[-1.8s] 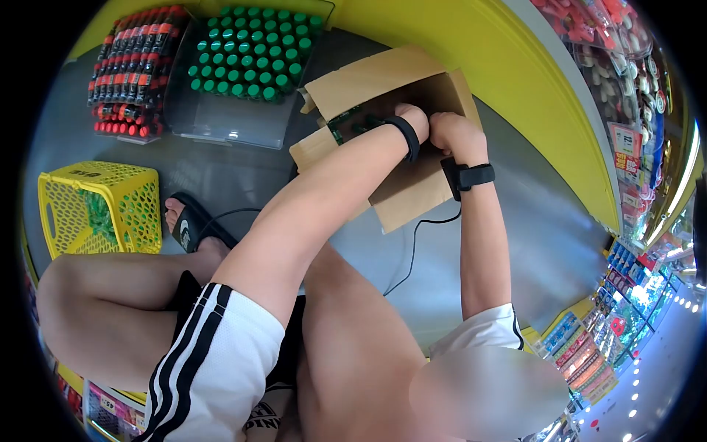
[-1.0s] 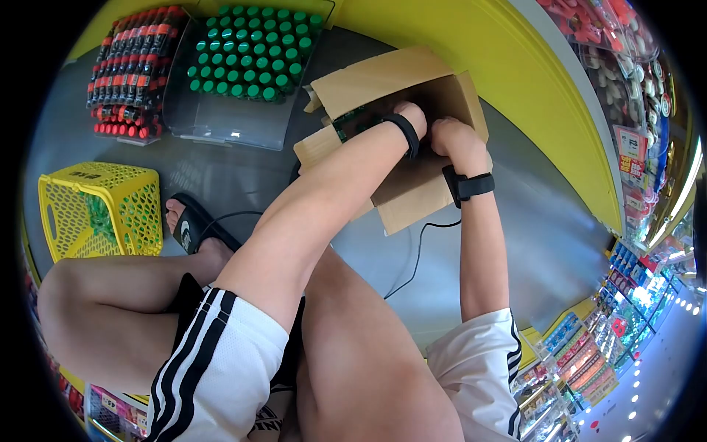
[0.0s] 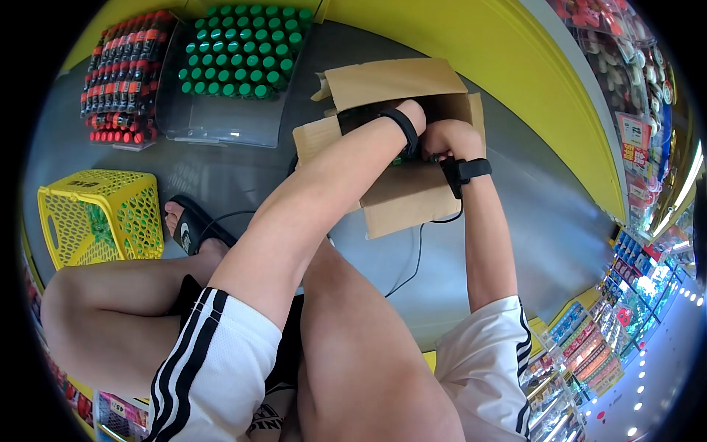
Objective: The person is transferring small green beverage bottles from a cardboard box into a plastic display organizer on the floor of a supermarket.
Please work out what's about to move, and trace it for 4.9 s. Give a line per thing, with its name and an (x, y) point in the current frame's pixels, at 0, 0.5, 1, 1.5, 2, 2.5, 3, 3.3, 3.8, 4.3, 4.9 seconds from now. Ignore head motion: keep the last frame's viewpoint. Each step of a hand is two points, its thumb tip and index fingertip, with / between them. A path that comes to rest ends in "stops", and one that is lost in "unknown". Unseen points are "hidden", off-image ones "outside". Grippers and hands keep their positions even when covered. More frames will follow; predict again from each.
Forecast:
small green bottle: hidden hidden hidden hidden (412, 152) (375, 129) (333, 113) (315, 103) (282, 97) (282, 106) (286, 100)
left hand: (411, 131)/(412, 128) (413, 134)/(416, 131) (411, 136)/(415, 133) (413, 132)/(415, 133) (382, 138)/(384, 135) (343, 131)/(344, 111) (305, 126)/(306, 102) (293, 131)/(290, 97) (256, 118)/(259, 89) (256, 120)/(248, 99) (267, 126)/(269, 113)
right hand: (431, 158)/(428, 148) (431, 163)/(432, 162) (438, 160)/(436, 155) (453, 147)/(446, 132) (421, 154)/(415, 132) (376, 144)/(372, 116) (316, 142)/(318, 109) (291, 136)/(300, 101) (258, 106)/(257, 79) (264, 108)/(269, 95) (271, 102)/(271, 100)

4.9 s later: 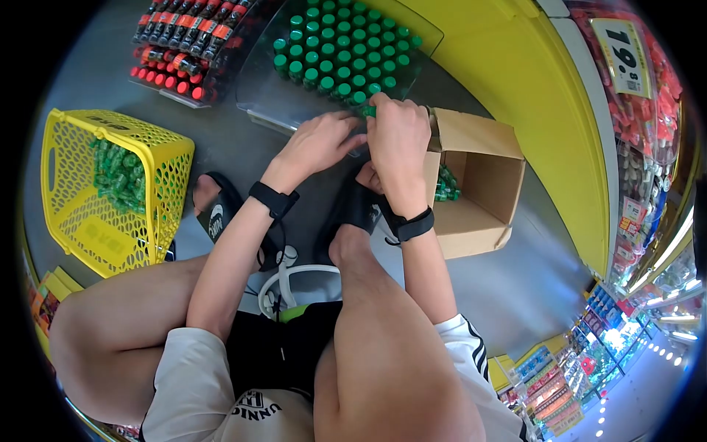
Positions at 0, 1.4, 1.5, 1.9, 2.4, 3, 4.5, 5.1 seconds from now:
open cardboard box: (468, 185) (468, 185) (468, 185) (468, 185) (468, 185) (470, 185) (465, 157) (465, 157)
left hand: (357, 134)/(359, 121) (351, 130)/(360, 117) (350, 129)/(359, 117) (350, 126)/(354, 120) (422, 145)/(422, 136) (446, 177)/(446, 152) (480, 146)/(479, 141) (448, 134)/(448, 132)
right hand: (377, 115)/(381, 114) (377, 108)/(380, 98) (376, 108)/(379, 99) (371, 110)/(372, 107) (457, 172)/(459, 163) (495, 210)/(505, 192) (500, 160)/(499, 147) (455, 138)/(450, 124)

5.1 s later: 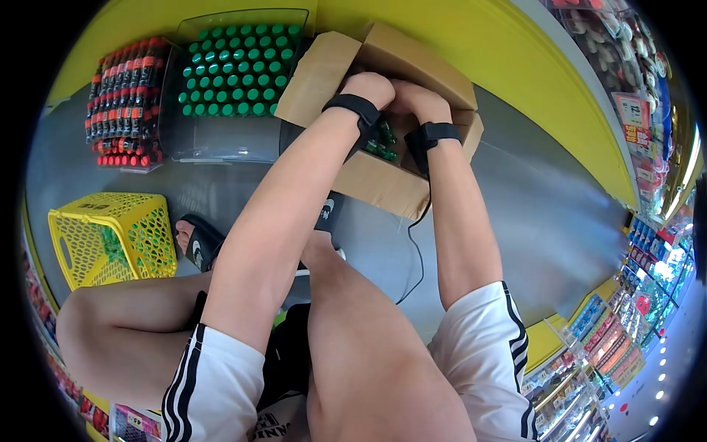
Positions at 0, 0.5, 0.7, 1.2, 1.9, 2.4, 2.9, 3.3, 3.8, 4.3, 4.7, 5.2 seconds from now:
small green bottle: hidden hidden hidden hidden hidden hidden (319, 85) (216, 92) (190, 127) (193, 122) (193, 123) (182, 126)
left hand: (369, 102)/(371, 99) (377, 95)/(375, 95) (379, 95)/(373, 98) (378, 91)/(374, 89) (369, 112)/(372, 105) (367, 112)/(369, 103) (316, 95)/(300, 72) (226, 109)/(218, 104) (199, 133)/(186, 124) (215, 129)/(209, 120) (210, 120)/(210, 109) (186, 127)/(188, 117)
right hand: (386, 103)/(379, 90) (385, 107)/(383, 94) (384, 105)/(385, 92) (375, 109)/(379, 96) (378, 131)/(382, 112) (378, 127)/(373, 103) (330, 120)/(331, 99) (237, 120)/(234, 87) (180, 129)/(179, 113) (177, 130)/(173, 117) (185, 129)/(182, 117) (177, 131)/(176, 119)

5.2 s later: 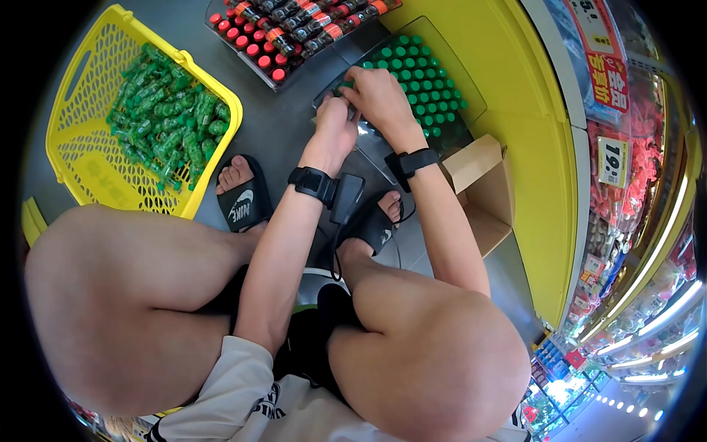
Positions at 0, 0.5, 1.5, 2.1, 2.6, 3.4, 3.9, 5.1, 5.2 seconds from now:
left hand: (342, 89)/(350, 83) (337, 80)/(353, 82) (351, 100)/(354, 83) (355, 104)/(360, 87) (353, 107)/(359, 96) (474, 183)/(480, 177) (495, 201)/(495, 198) (455, 190)/(451, 189) (453, 188)/(448, 186)
right hand: (344, 89)/(350, 77) (350, 92)/(351, 80) (350, 90)/(352, 78) (350, 91)/(351, 79) (363, 90)/(365, 75) (485, 194)/(485, 185) (487, 211)/(487, 206) (449, 214)/(448, 208) (448, 210)/(449, 203)

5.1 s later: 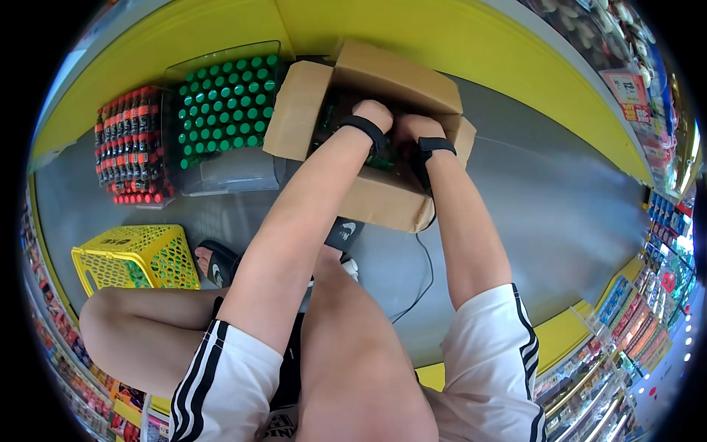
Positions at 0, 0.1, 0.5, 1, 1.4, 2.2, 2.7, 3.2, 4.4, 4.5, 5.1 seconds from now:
small green bottle: hidden hidden hidden hidden hidden (240, 138) (186, 166) (197, 166) stops
left hand: (376, 122)/(377, 122) (378, 120)/(378, 119) (387, 117)/(384, 120) (396, 129)/(396, 124) (375, 128)/(372, 116) (239, 159)/(224, 139) (200, 174)/(186, 161) (204, 182)/(190, 170) (209, 164)/(209, 157) stops
right hand: (395, 149)/(396, 140) (393, 145)/(395, 134) (390, 151)/(394, 141) (391, 146)/(394, 126) (390, 138)/(391, 116) (253, 156)/(257, 138) (182, 181)/(176, 163) (192, 171)/(189, 160) (195, 163)/(192, 154) stops

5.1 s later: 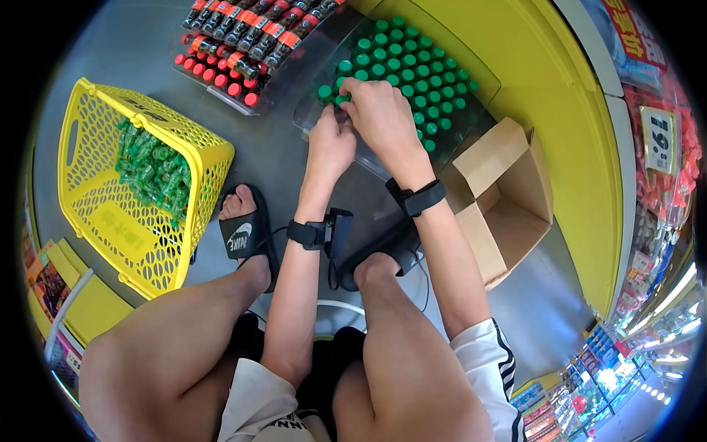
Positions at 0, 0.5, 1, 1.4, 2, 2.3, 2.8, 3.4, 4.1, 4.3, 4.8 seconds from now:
left hand: (348, 114)/(341, 102) (346, 116)/(342, 105) (377, 114)/(376, 111) (482, 180)/(489, 176) (498, 204)/(514, 207) (502, 201)/(505, 202) (491, 185)/(489, 182) (491, 178)/(487, 176) (490, 176)/(485, 174) (490, 173)/(486, 171) (503, 202)/(501, 200)
right hand: (349, 102)/(351, 91) (353, 102)/(356, 95) (390, 124)/(389, 116) (494, 189)/(495, 178) (514, 214)/(515, 204) (508, 205)/(507, 192) (486, 206)/(485, 202) (478, 204)/(478, 198) (472, 202)/(473, 192) (478, 205)/(479, 199) (492, 208)/(493, 194)

